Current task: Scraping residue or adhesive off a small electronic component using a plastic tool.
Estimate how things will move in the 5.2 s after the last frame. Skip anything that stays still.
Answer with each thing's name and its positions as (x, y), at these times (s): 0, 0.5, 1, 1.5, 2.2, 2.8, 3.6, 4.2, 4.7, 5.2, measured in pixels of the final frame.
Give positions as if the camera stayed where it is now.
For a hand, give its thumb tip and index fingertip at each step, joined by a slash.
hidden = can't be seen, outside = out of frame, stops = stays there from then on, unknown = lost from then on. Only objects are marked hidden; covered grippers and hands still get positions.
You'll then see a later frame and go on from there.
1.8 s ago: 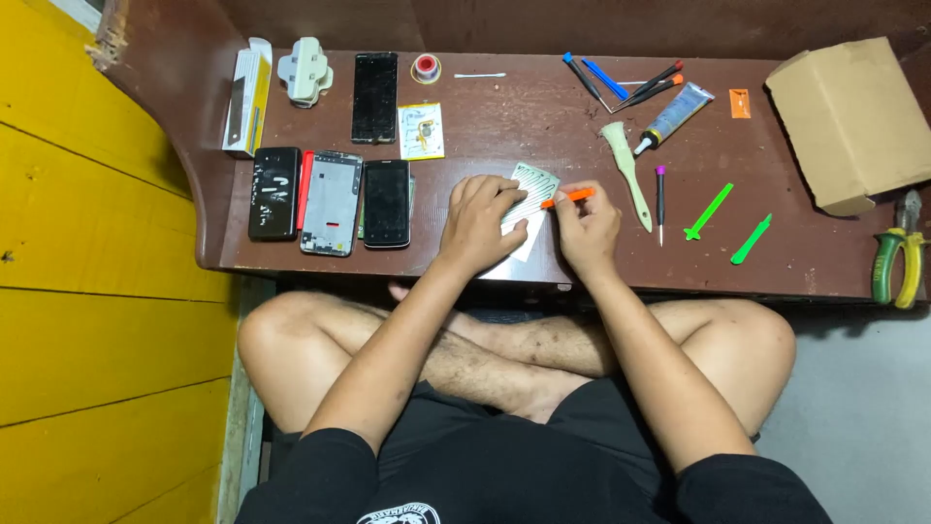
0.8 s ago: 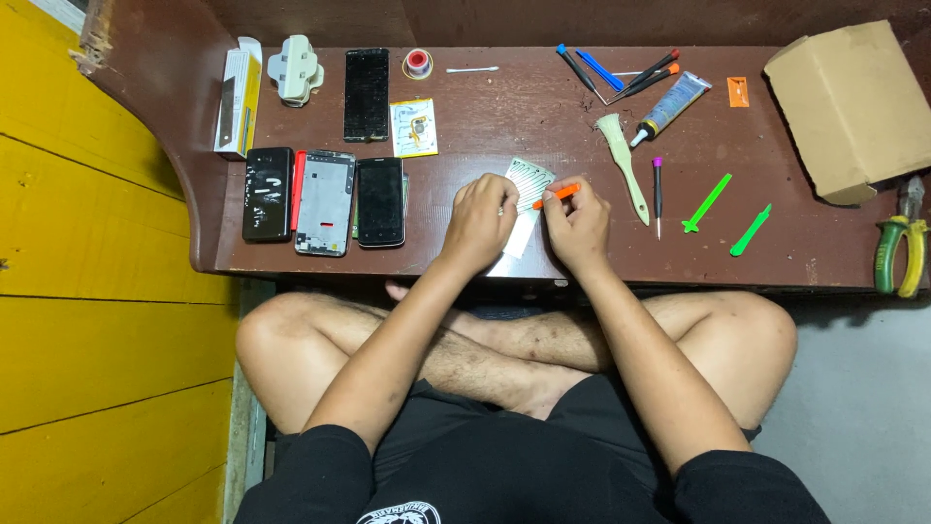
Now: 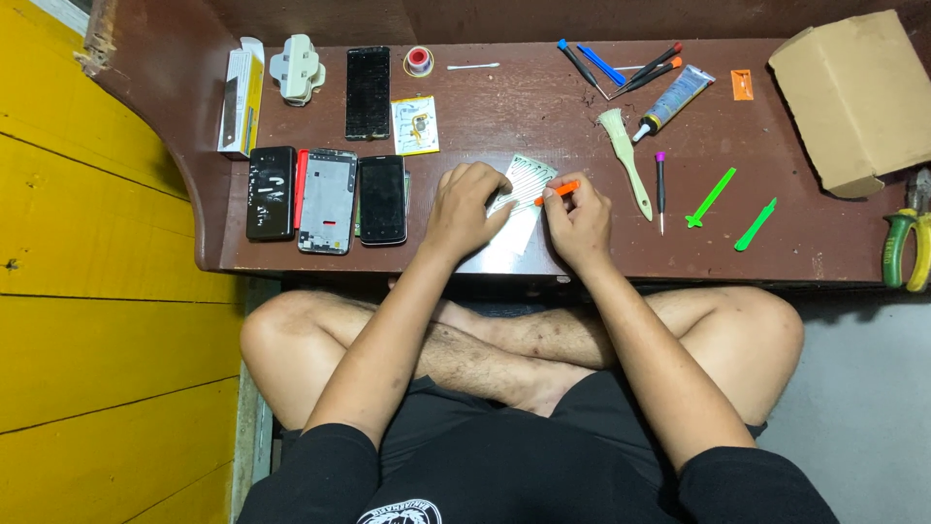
left hand: (510, 205)/(507, 190) (505, 182)/(505, 169) (481, 176)/(496, 170) (489, 178)/(493, 157) (516, 198)/(517, 171) (521, 205)/(520, 178) (515, 211)/(520, 186) (512, 229)/(522, 200) stops

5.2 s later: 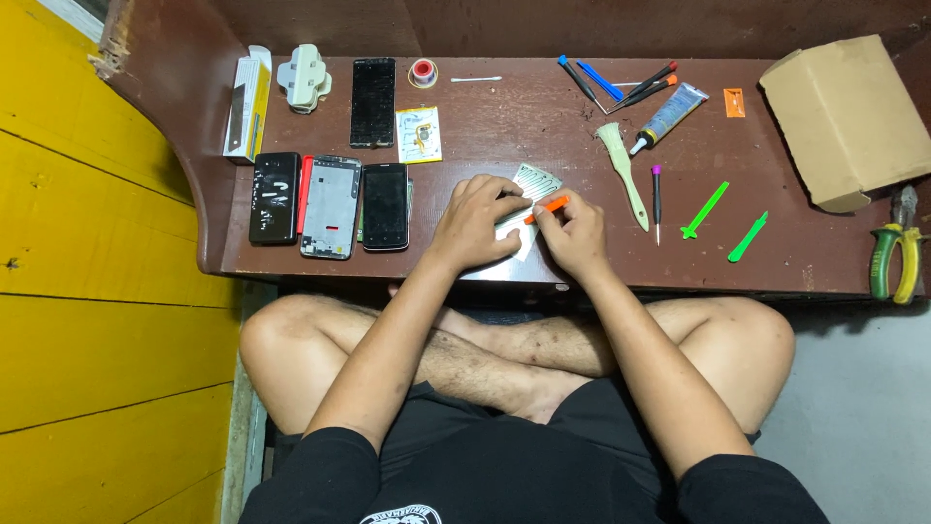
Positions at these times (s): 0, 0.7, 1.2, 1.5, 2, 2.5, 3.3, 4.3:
orange plastic scraper: (550, 208) (552, 207) (551, 207) (573, 197) (568, 199) (554, 207) (553, 203) (555, 199)
left hand: (517, 237)/(524, 207) (518, 236)/(524, 207) (518, 236)/(524, 207) (521, 230)/(525, 211) (525, 212)/(522, 214) (525, 206)/(522, 210) (525, 206)/(519, 208) (517, 201)/(515, 205)
right hand: (539, 211)/(540, 208) (542, 208)/(540, 207) (543, 208)/(541, 209) (565, 196)/(564, 195) (560, 198)/(560, 197) (544, 209)/(545, 207) (544, 206)/(544, 204) (549, 198)/(548, 199)

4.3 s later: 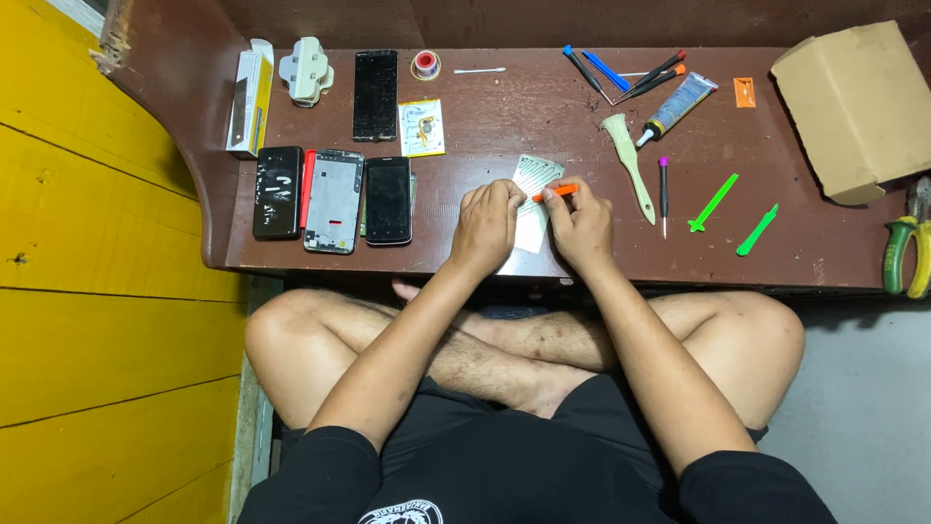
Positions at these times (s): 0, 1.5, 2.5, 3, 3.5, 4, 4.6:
left hand: (518, 194)/(517, 198) (530, 209)/(528, 211) (507, 188)/(509, 184) (511, 188)/(494, 187) (498, 191)/(483, 147) (488, 178)/(476, 149) (483, 191)/(492, 161)

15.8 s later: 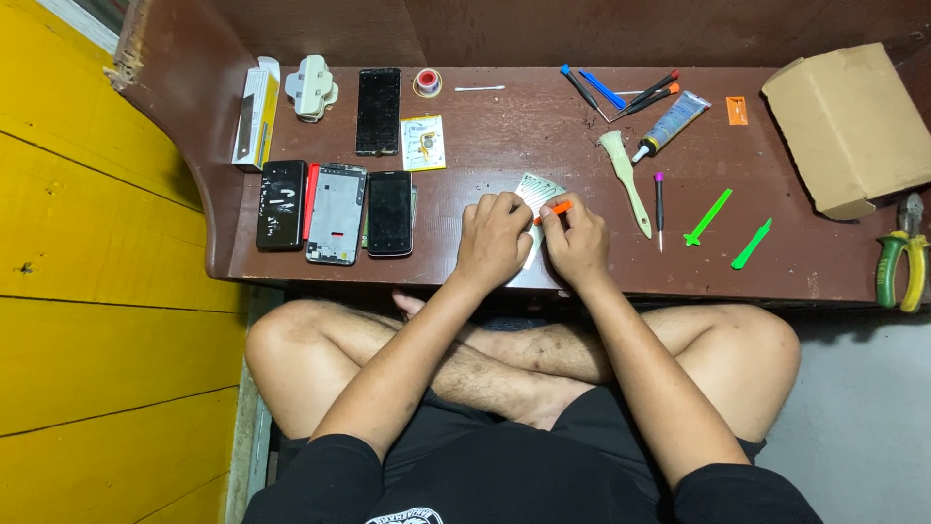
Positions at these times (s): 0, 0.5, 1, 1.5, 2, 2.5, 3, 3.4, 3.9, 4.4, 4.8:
left hand: (522, 232)/(523, 230) (523, 232)/(522, 233) (523, 233)/(522, 233) (523, 233)/(522, 232) (523, 233)/(523, 232) (522, 234)/(522, 232) (521, 234)/(522, 232) (521, 234)/(523, 232) (516, 228)/(514, 223) (518, 220)/(515, 221) (514, 208)/(510, 216)

